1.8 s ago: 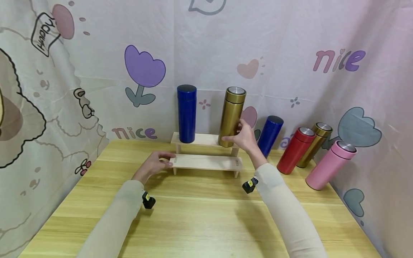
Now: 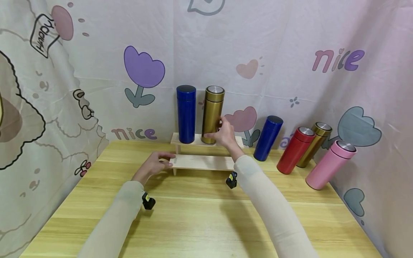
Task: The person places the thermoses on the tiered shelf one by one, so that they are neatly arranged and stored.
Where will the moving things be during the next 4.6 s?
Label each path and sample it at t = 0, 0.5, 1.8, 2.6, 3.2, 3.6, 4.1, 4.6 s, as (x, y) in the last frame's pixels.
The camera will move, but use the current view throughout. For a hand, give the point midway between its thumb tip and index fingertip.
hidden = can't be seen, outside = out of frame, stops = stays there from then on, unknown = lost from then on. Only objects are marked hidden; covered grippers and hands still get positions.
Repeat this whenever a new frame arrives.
right hand: (206, 127) (205, 127) (207, 129) (207, 129) (207, 129) (207, 128) (218, 128) (236, 132)

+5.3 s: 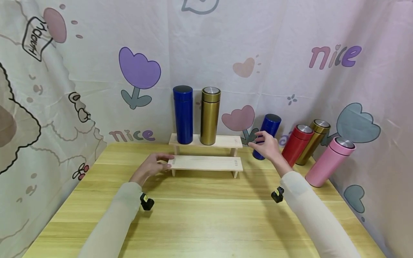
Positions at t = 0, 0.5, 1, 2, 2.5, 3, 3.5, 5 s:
right hand: (250, 139) (256, 143) (264, 149) (278, 161) (286, 168) (292, 168) (293, 166) (286, 164)

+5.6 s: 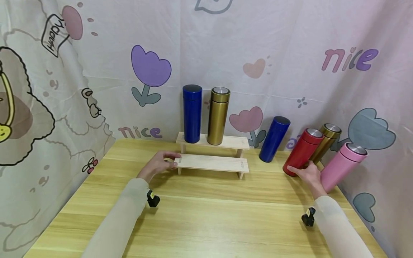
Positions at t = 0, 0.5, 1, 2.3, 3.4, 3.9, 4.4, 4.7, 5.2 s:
red thermos: (303, 152) (303, 152) (303, 152) (293, 148) (280, 144) (278, 141) (277, 137) (275, 135) (273, 132)
right hand: (294, 167) (294, 166) (293, 166) (284, 161) (272, 156) (269, 154) (268, 150) (267, 149) (265, 146)

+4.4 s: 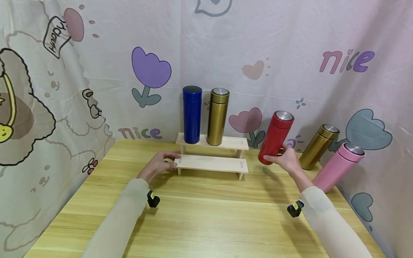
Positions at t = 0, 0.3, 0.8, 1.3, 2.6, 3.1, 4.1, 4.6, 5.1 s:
red thermos: (276, 138) (274, 136) (272, 133) (271, 129) (262, 123) (259, 122) (254, 121) (251, 120) (247, 120)
right hand: (267, 150) (266, 149) (264, 146) (263, 143) (255, 138) (251, 137) (247, 136) (244, 135) (241, 134)

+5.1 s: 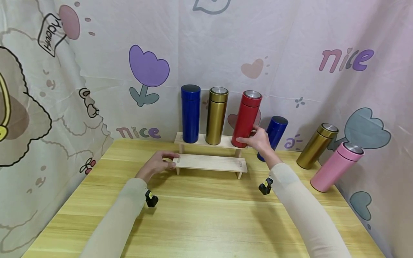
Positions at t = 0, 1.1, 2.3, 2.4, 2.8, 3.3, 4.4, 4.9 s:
right hand: (240, 133) (236, 133) (236, 132) (236, 132) (236, 132) (240, 134) (258, 143) (270, 147)

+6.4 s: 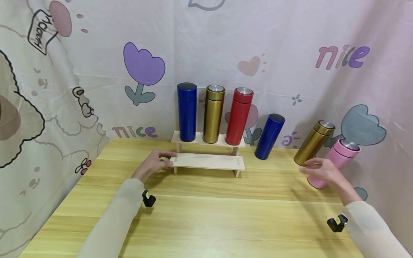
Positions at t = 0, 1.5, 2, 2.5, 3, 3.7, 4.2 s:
pink thermos: (334, 163) (333, 163) (333, 163) (332, 164) (323, 158) (297, 147) (280, 143)
right hand: (302, 168) (326, 178) (323, 178) (321, 179) (312, 173) (287, 163) (270, 161)

